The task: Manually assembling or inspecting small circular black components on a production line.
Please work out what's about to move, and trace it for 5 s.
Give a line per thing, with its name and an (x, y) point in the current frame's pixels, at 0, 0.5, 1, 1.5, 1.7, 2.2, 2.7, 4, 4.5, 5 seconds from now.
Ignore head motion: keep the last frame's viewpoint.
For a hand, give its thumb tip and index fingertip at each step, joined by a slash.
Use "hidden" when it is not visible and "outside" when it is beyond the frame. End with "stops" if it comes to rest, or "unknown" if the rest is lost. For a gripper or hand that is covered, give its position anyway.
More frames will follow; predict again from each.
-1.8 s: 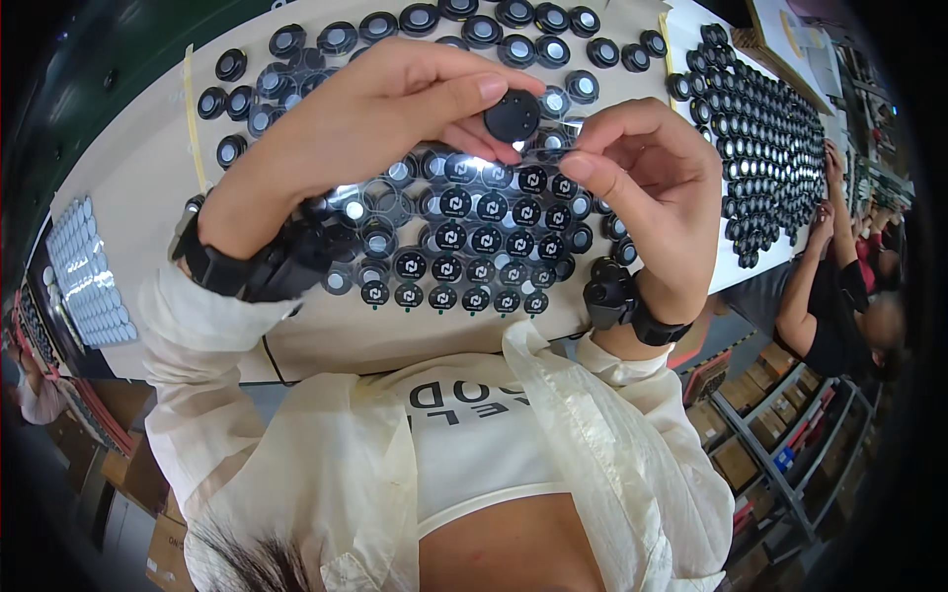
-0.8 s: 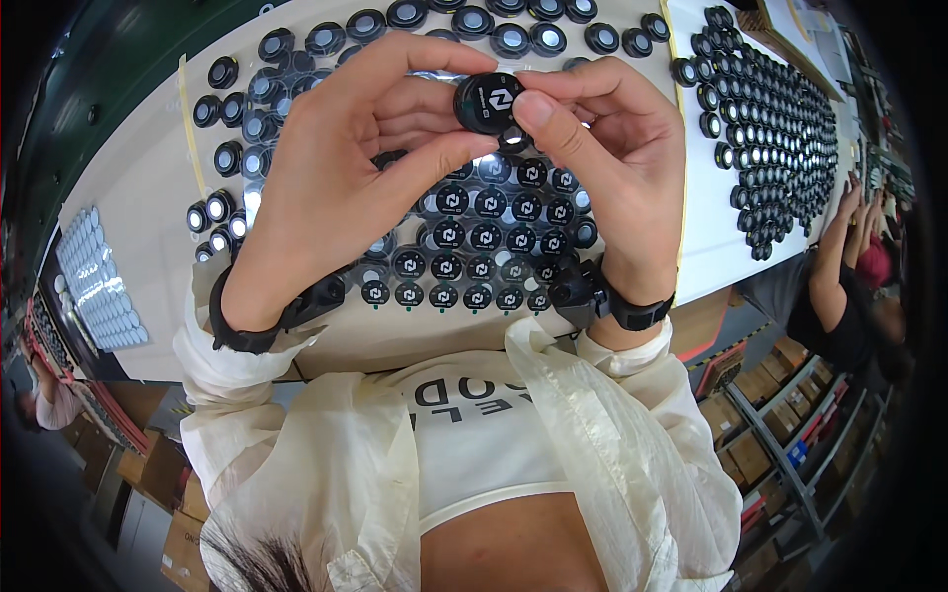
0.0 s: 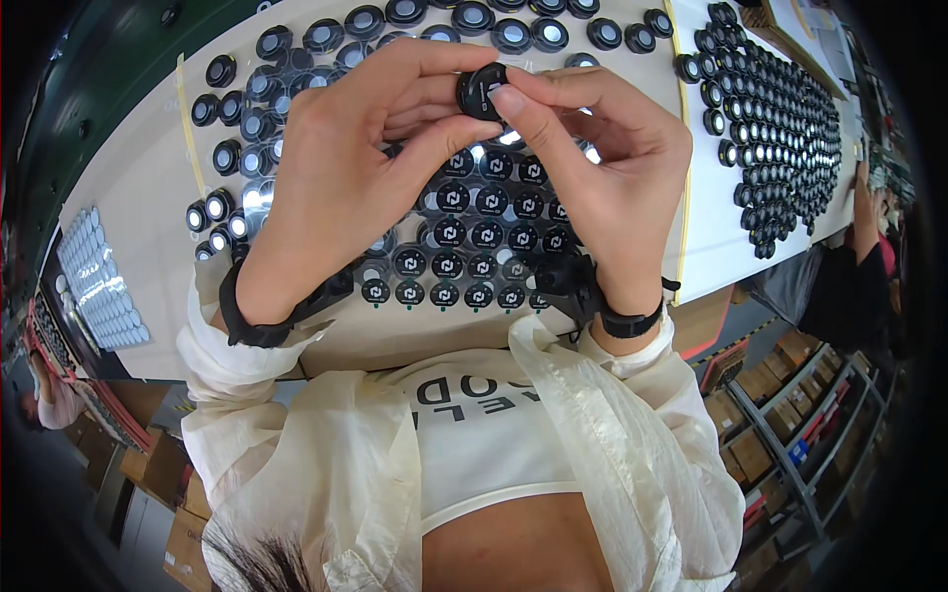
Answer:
black round component: hidden hidden hidden hidden hidden hidden (465, 94) (482, 105) (476, 101) hidden
round black logo sticker: (496, 166) (496, 166) (496, 166) (493, 164) (487, 164) (507, 139) (495, 105) (490, 107) (483, 102) hidden
left hand: (465, 125)/(477, 53) outside outside (479, 130)/(498, 90) (485, 128)/(500, 89) (438, 37)/(479, 36) (454, 146)/(487, 56) (449, 131)/(478, 70) (446, 127)/(469, 66) outside
right hand: (505, 104)/(507, 87) (550, 94)/(533, 43) (552, 153)/(552, 119) (506, 165)/(512, 148) (509, 173)/(514, 159) (538, 156)/(548, 126) (524, 116)/(519, 70) (518, 121)/(509, 84) (504, 119)/(501, 86) (490, 126)/(494, 34)

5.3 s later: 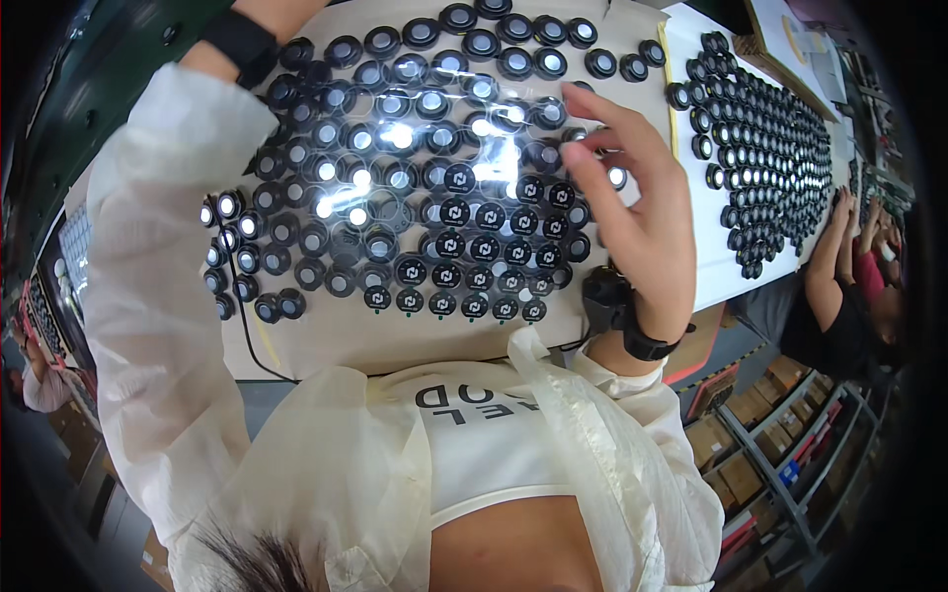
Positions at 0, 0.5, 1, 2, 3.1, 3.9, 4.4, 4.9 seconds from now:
round black logo sticker: (530, 189) (536, 188) (535, 188) (509, 151) (494, 133) hidden hidden hidden
left hand: outside (456, 27)/(458, 2) (504, 168)/(530, 138) (461, 183)/(483, 101) (467, 159)/(480, 96) outside (471, 107)/(507, 72) (453, 135)/(480, 100)
right hand: (574, 157)/(573, 99) (546, 198)/(550, 174) (545, 194)/(546, 173) (524, 155)/(523, 120) (509, 141)/(510, 116) (577, 160)/(568, 124) (478, 178)/(479, 156) (482, 174)/(485, 158)

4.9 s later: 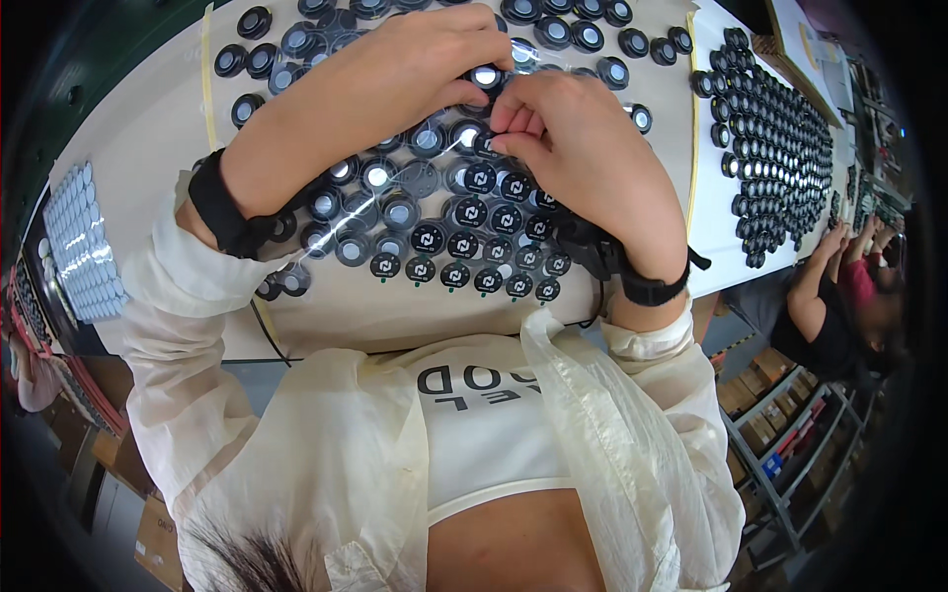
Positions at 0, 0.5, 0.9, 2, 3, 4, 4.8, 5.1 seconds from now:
black round component: hidden hidden hidden hidden hidden hidden (555, 96) (528, 104)
round black logo sticker: (490, 144) (542, 130) (529, 98) (508, 89) hidden hidden hidden hidden
round black logo sticker: (597, 172) (597, 172) (597, 172) (597, 172) (597, 172) (580, 185) (653, 155) (597, 118)
left hand: (478, 98)/(510, 64) (479, 64)/(512, 60) (475, 122)/(512, 43) (469, 125)/(503, 53) outside (550, 147)/(576, 126) (538, 133)/(569, 66) (504, 147)/(531, 56)
right hand: (505, 141)/(509, 124) (562, 148)/(572, 126) (549, 115)/(550, 91) (527, 97)/(521, 64) (628, 135)/(633, 104) (583, 178)/(593, 166) (646, 163)/(662, 137) (590, 126)/(590, 86)

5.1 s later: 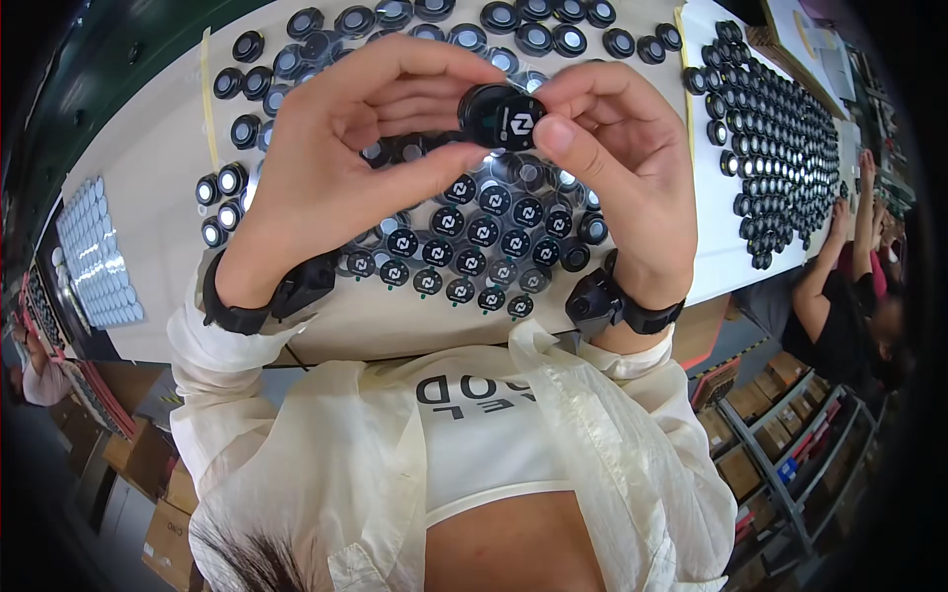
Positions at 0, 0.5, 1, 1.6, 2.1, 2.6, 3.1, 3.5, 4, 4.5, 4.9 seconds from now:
black round component: (486, 114) (479, 114) (478, 116) (479, 93) (461, 31) hidden hidden hidden hidden hidden hidden
round black logo sticker: (518, 123) (494, 115) (485, 117) (482, 94) (464, 27) hidden hidden hidden hidden hidden hidden
clear plastic sticker sheet: (438, 197) (438, 197) (438, 197) (438, 197) (438, 197) (438, 197) (459, 184) (448, 189) (461, 190) (469, 180) (474, 181)
left hand: (466, 159)/(484, 66) (453, 148)/(464, 73) (450, 148)/(466, 78) (458, 126)/(455, 63) (449, 60)/outside (411, 143)/(469, 84) (456, 208)/(494, 122) (472, 208)/(514, 121) (483, 214)/(519, 130) stops
right hand: (541, 131)/(543, 89) (520, 126)/(517, 87) (509, 127)/(504, 99) (503, 103)/(511, 78) (503, 112)/(493, 52) (553, 259)/(594, 157) (554, 178)/(550, 152) (553, 160)/(555, 142) (567, 157)/(566, 147) (583, 188)/(583, 174) (563, 174)/(567, 147)

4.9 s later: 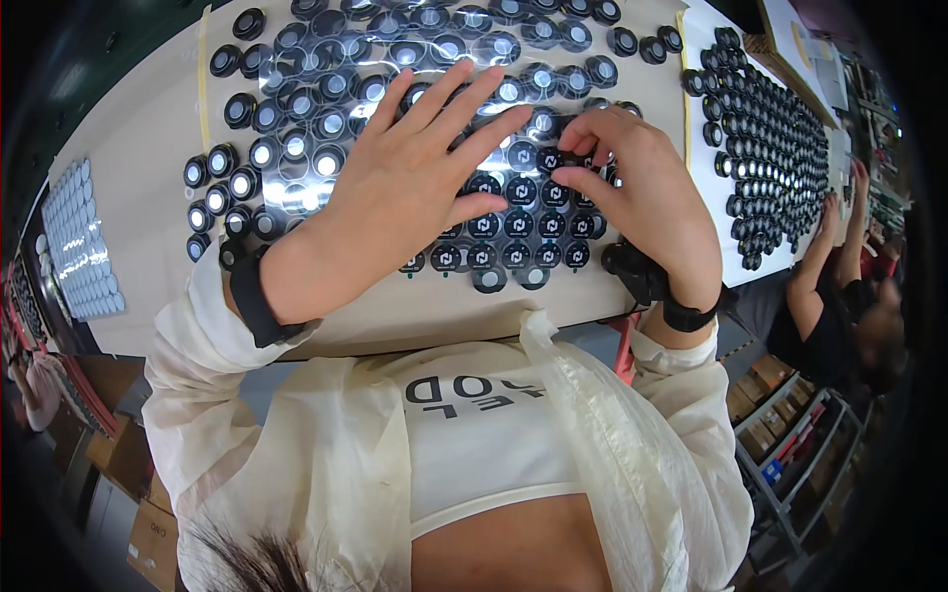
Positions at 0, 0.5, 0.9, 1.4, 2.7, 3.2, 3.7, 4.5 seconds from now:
black round component: (249, 24) (249, 24) (252, 24) (373, 22) (460, 89) (464, 95) (471, 102) (472, 105)
round black logo sticker: hidden (574, 185) (478, 153) (505, 119) (498, 97) (490, 100) (485, 101) (478, 102)
clear plastic sticker sheet: (481, 169) (467, 181) (408, 143) stops
left hand: (491, 202)/(529, 113) (499, 187)/(536, 93) (248, 26)/outside (348, 56)/outside (444, 130)/(454, 46) (456, 138)/(466, 45) (457, 145)/(470, 61) (458, 144)/(471, 64)
right hand: (570, 166)/(576, 140) (585, 184)/(594, 165) (521, 178)/(512, 141) (527, 136)/(532, 102) (512, 95)/(518, 81) (510, 107)/(512, 69) (510, 112)/(504, 82) (501, 107)/(498, 93)

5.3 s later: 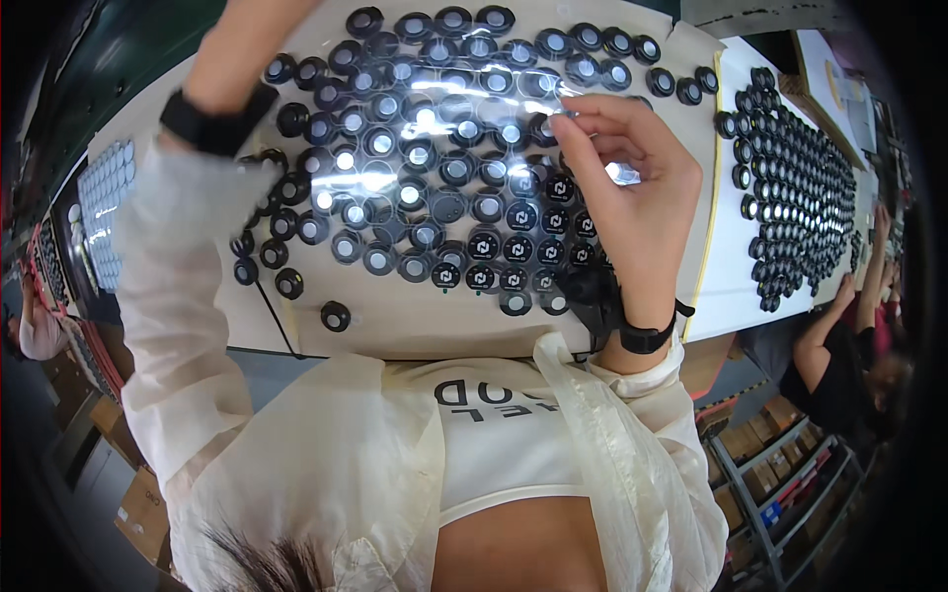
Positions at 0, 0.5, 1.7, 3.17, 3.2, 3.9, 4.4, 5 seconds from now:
black round component: (279, 68) (273, 76) hidden (522, 145) (523, 145) (530, 137) (529, 137) (519, 137)
round black logo sticker: (560, 188) (591, 181) (556, 188) (531, 143) (533, 143) (549, 133) (541, 135) (521, 134)
left hand: outside (280, 47)/(250, 34) (521, 153)/(533, 141) (495, 177)/(518, 99) (495, 177)/(517, 99) (506, 165)/(526, 95) (503, 167)/(521, 94) (495, 165)/(519, 92)
right hand: (562, 127)/(571, 108) (615, 194)/(619, 157) (571, 185)/(577, 175) (552, 158)/(554, 129) (552, 156)/(554, 128) (563, 149)/(568, 122) (555, 151)/(560, 124) (539, 155)/(542, 125)

